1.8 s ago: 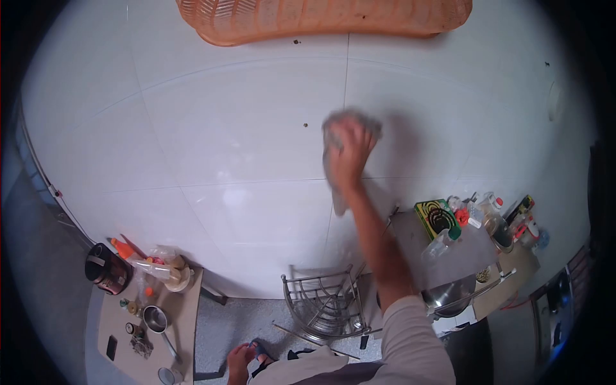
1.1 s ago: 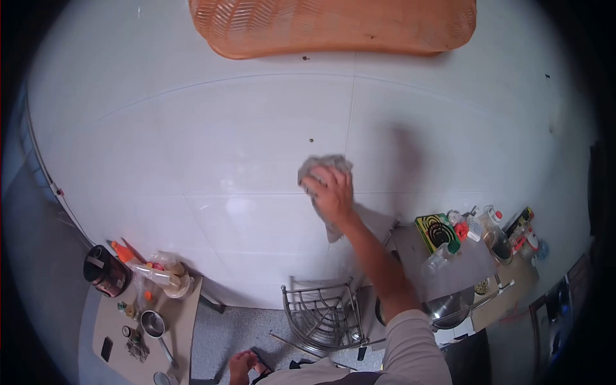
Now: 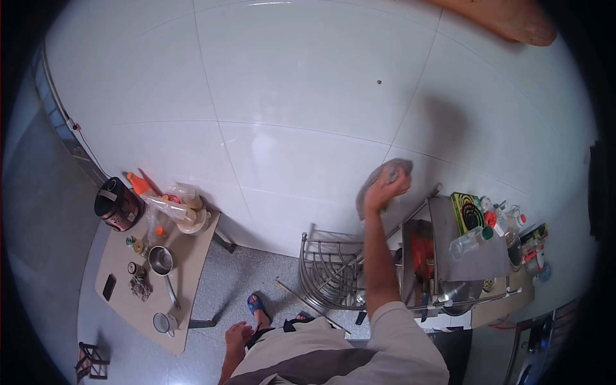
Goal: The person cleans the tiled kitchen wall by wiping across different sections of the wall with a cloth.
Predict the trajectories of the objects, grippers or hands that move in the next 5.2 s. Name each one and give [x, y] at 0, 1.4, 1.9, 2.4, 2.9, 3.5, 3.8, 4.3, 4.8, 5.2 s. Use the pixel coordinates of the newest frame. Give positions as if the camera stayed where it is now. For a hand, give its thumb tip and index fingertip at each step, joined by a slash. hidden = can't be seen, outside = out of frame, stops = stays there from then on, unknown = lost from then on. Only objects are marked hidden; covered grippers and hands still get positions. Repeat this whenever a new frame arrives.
gray cleaning cloth: [381, 179] [378, 168] [353, 198] [357, 204] [348, 218] [373, 185] [345, 208] [310, 207] [278, 204] [228, 195]
left hand: [240, 325]/[244, 323] [241, 317]/[245, 314] [240, 321]/[244, 319] [244, 316]/[248, 315] [244, 317]/[247, 315] [246, 309]/[250, 307] [241, 319]/[244, 317] [239, 312]/[243, 311] [232, 321]/[236, 320] [224, 326]/[229, 324]
right hand: [384, 169]/[398, 168] [374, 156]/[387, 157] [363, 180]/[375, 184] [359, 190]/[370, 195] [353, 205]/[363, 210] [376, 176]/[389, 172] [347, 206]/[358, 210] [348, 202]/[348, 199] [286, 187]/[288, 182] [242, 192]/[242, 184]

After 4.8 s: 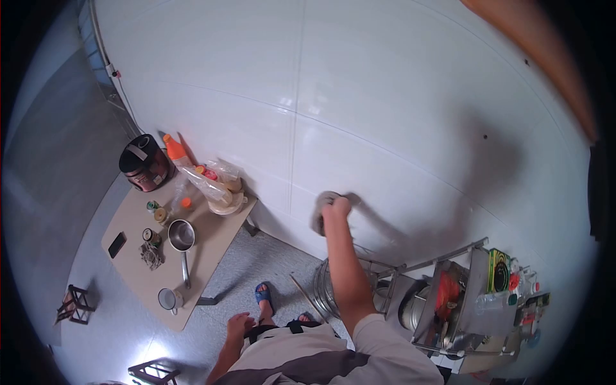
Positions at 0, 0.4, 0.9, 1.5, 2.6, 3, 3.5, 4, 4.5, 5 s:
gray cleaning cloth: [324, 209] [273, 185] [332, 231] [305, 234] [274, 184] [267, 201] [256, 193] [281, 212] [294, 219] [305, 222]
left hand: [244, 315]/[248, 314] [235, 318]/[239, 316] [266, 288]/[268, 285] [291, 229]/[292, 220] [292, 186]/[275, 187] [278, 199]/[269, 202] [262, 192]/[255, 193] [281, 206]/[283, 207] [295, 214]/[299, 217] [299, 216]/[303, 219]
right hand: [337, 194]/[341, 189] [290, 186]/[290, 178] [337, 232]/[336, 224] [392, 154]/[377, 135] [454, 58]/[456, 31] [499, 72]/[504, 53] unknown

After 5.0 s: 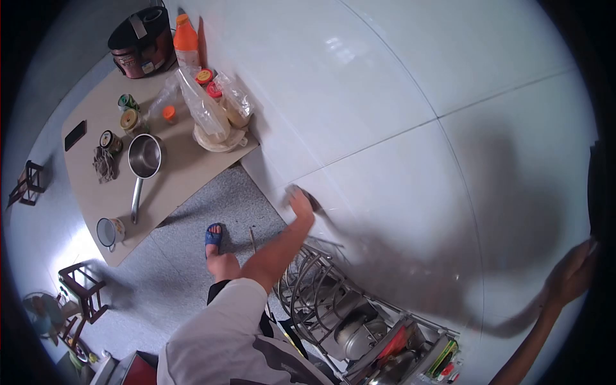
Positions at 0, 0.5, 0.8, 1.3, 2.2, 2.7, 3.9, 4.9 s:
gray cleaning cloth: [299, 196] [324, 227] [270, 166] [340, 240] [298, 282] [321, 294] [357, 269] [374, 279]
left hand: [296, 187]/[299, 190] [309, 213]/[320, 224] [272, 163]/[280, 166] [335, 228]/[344, 223] [292, 270]/[311, 262] [266, 306]/[276, 298] [161, 299]/[164, 294] [172, 281]/[175, 279]

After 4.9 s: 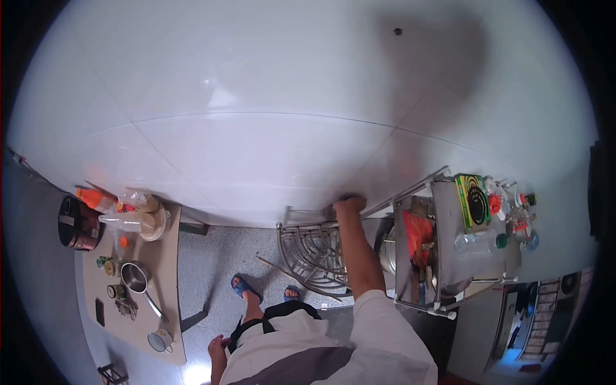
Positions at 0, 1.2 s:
gray cleaning cloth: [348, 201] [354, 214]
left hand: [217, 337]/[221, 335] [227, 352]/[227, 349]
right hand: [362, 195]/[354, 186] [351, 212]/[350, 211]

